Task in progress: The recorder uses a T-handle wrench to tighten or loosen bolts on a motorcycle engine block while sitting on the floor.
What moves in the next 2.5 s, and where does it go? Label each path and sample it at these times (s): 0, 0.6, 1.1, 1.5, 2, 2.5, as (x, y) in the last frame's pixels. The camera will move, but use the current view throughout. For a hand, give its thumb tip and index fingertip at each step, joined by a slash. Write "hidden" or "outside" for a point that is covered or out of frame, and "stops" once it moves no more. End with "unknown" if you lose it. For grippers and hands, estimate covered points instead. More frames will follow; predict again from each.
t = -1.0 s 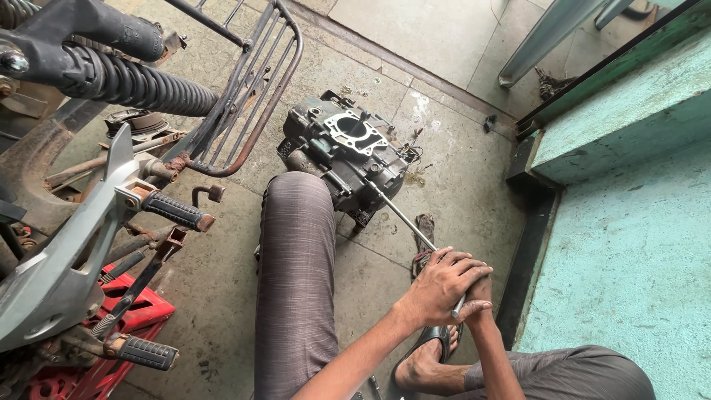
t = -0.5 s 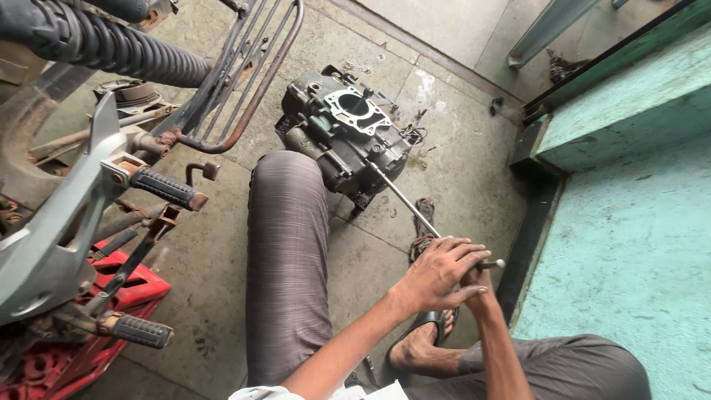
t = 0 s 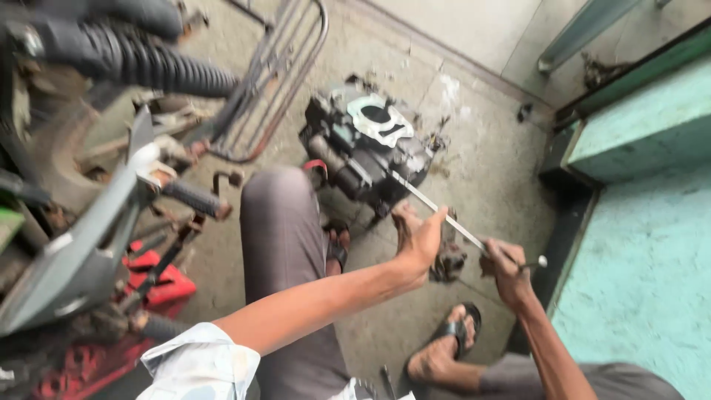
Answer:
steel T-handle wrench: (459, 228) (457, 236) (438, 224) (437, 220) (433, 224) (436, 226)
left hand: (447, 207)/(420, 200) (439, 210)/(446, 216) (446, 206)/(435, 209) (445, 209)/(431, 206) (441, 214)/(426, 210) (449, 271)/(435, 227)
right hand: (489, 242)/(472, 241) (489, 259)/(479, 258) (472, 264)/(469, 231) (469, 258)/(466, 231) (463, 255)/(459, 233) (461, 263)/(457, 241)

